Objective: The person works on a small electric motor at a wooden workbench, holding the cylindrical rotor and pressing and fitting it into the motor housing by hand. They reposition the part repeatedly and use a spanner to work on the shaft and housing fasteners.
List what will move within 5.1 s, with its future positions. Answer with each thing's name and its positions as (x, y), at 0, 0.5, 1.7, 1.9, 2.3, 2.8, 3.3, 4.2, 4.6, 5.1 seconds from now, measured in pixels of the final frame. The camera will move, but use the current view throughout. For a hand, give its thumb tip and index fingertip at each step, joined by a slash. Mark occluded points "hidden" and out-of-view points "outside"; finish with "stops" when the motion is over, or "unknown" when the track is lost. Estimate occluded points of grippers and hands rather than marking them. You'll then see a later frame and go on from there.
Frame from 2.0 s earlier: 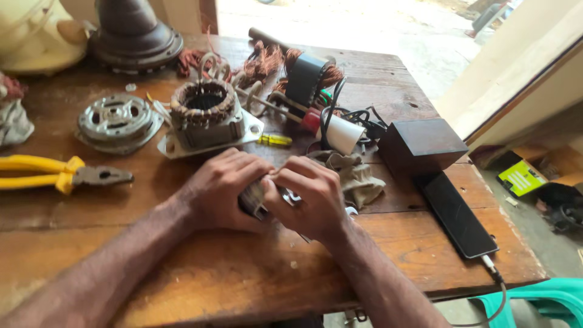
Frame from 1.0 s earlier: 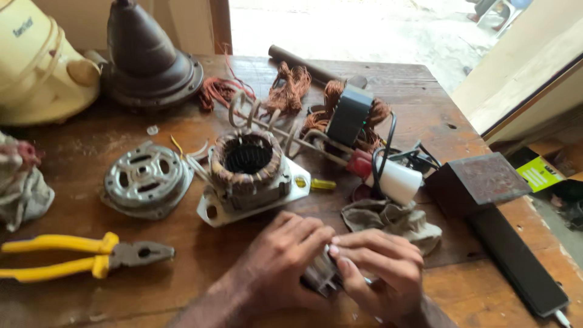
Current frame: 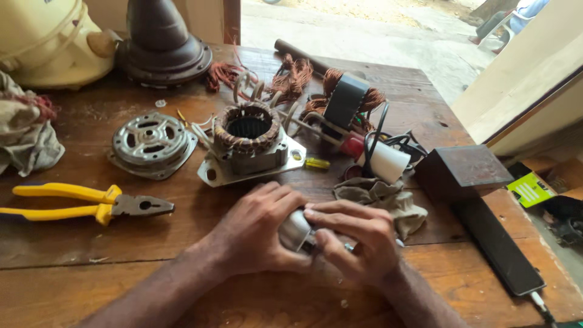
silver cylindrical motor rotor with shaft: (296, 231) (304, 217) (292, 220) (293, 219) (292, 219) (293, 216) (296, 214) (295, 221) (298, 216) (298, 214)
left hand: (305, 257)/(304, 208) (323, 240)/(308, 201) (314, 243)/(303, 195) (315, 241)/(302, 198) (312, 240)/(305, 197) (313, 241)/(304, 197) (316, 238)/(305, 195) (312, 243)/(308, 197) stops
right hand: (323, 233)/(311, 211) (327, 216)/(315, 204) (314, 238)/(309, 206) (315, 235)/(313, 202) (312, 235)/(306, 213) (312, 230)/(308, 217) (309, 222)/(306, 213) (334, 229)/(314, 211) (343, 224)/(321, 208) (335, 220)/(322, 200)

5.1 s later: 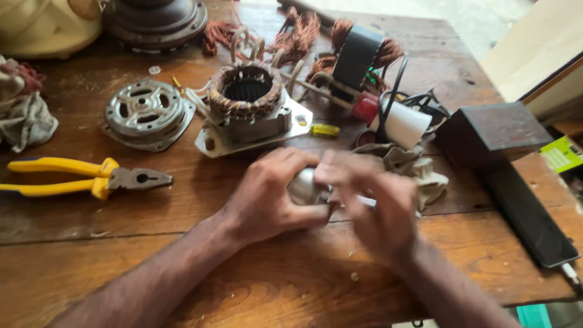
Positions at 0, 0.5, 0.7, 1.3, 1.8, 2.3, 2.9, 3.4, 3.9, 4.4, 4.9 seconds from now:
small piece of reddish-brown sandpaper: hidden hidden hidden hidden hidden (318, 171) hidden hidden hidden hidden (333, 187)
left hand: (322, 213)/(318, 167) (319, 212)/(316, 170) (320, 210)/(316, 169) (319, 213)/(314, 171) (322, 215)/(318, 170) (325, 223)/(321, 157) (335, 216)/(314, 142) (329, 213)/(317, 150) stops
right hand: (342, 191)/(328, 171) (333, 191)/(325, 175) (331, 190)/(321, 177) (322, 223)/(318, 203) (332, 189)/(331, 169) (341, 195)/(330, 168) (343, 192)/(326, 178) (334, 195)/(324, 175) (331, 193)/(328, 181) (328, 187)/(330, 174) (343, 198)/(331, 168)

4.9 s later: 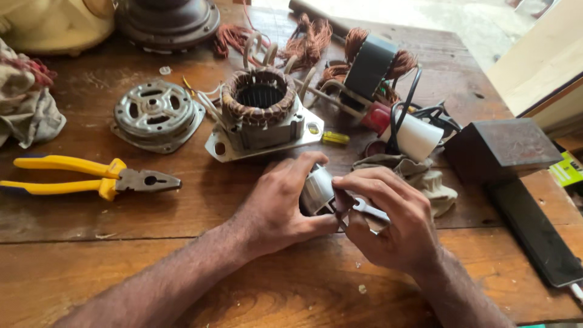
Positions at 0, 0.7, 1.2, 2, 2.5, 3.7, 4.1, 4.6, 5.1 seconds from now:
small piece of reddish-brown sandpaper: (342, 197) (347, 174) hidden hidden hidden hidden hidden hidden hidden
left hand: (337, 222)/(324, 161) (340, 217)/(325, 156) (336, 223)/(324, 159) (342, 214)/(322, 159) (330, 208)/(318, 158) (339, 208)/(320, 153) (340, 210)/(319, 150) (341, 216)/(315, 153) (341, 227)/(325, 147)
right hand: (351, 208)/(341, 178) (355, 178)/(364, 144) (344, 207)/(338, 192) (338, 198)/(335, 182) (329, 210)/(328, 184) (339, 202)/(331, 173) (338, 206)/(332, 187) (337, 208)/(328, 180) (341, 195)/(337, 165)

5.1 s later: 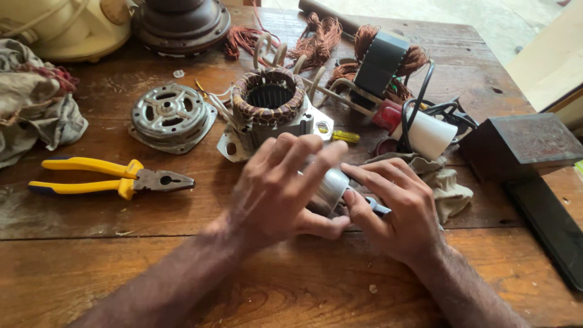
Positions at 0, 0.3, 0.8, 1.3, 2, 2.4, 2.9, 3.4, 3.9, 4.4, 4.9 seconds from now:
silver cylindrical motor rotor with shaft: (330, 189) (322, 192) (324, 191) (326, 190) (329, 194) (328, 198) (327, 196) (324, 199) stops
motor stator housing with copper windings: (271, 112) (271, 112) (284, 117) (278, 120) stops
left hand: (351, 227)/(334, 147) (286, 126)/(264, 104) (301, 143)/(284, 126) (336, 183)/(327, 147) (351, 226)/(346, 144) (343, 230)/(347, 139) (341, 225)/(339, 126) (336, 221)/(347, 124) (338, 227)/(347, 132) (339, 229)/(346, 130) (339, 222)/(350, 127)
right hand: (351, 195)/(346, 165) (346, 197)/(342, 167) (347, 197)/(344, 165) (349, 199)/(344, 164) (349, 184)/(346, 181) (351, 192)/(346, 180) (348, 203)/(341, 193) (342, 207)/(334, 198) (346, 210)/(338, 194) (341, 224)/(339, 197) (338, 218)/(342, 201)

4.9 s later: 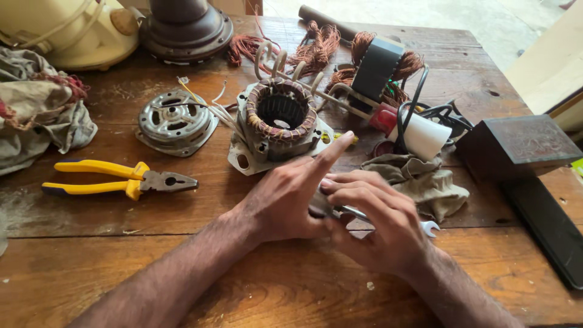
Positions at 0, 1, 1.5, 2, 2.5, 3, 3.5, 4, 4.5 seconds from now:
silver cylindrical motor rotor with shaft: (321, 200) (332, 190) (329, 191) (327, 195) (331, 191) stops
small piece of reddish-brown sandpaper: hidden (350, 180) (343, 182) (335, 184) hidden hidden hidden (340, 179) (328, 194)
left hand: (337, 222)/(345, 131) (339, 219)/(339, 155) (348, 220)/(339, 149) (354, 229)/(339, 150) (350, 215)/(341, 154) (350, 222)/(340, 160) (345, 221)/(337, 168) (346, 214)/(339, 159) (350, 218)/(337, 162)
right hand: (335, 218)/(338, 202) (360, 186)/(361, 172) (356, 194)/(354, 178) (346, 208)/(342, 198) (356, 188)/(352, 176) (358, 198)/(349, 181) (362, 205)/(349, 182) (364, 193)/(353, 181) (354, 205)/(358, 175)

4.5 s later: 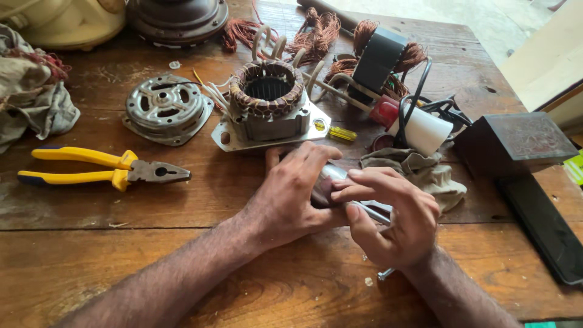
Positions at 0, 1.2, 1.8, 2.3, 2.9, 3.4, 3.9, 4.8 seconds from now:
small piece of reddish-brown sandpaper: (328, 187) (337, 180) (337, 178) (340, 182) (350, 169) (345, 169) (346, 175) (344, 180)
right hand: (354, 199)/(360, 168) (350, 189)/(377, 150) (352, 183)/(368, 148) (339, 196)/(339, 171) (350, 183)/(359, 160) (351, 177)/(348, 153) (346, 186)/(343, 168) (356, 184)/(342, 173)

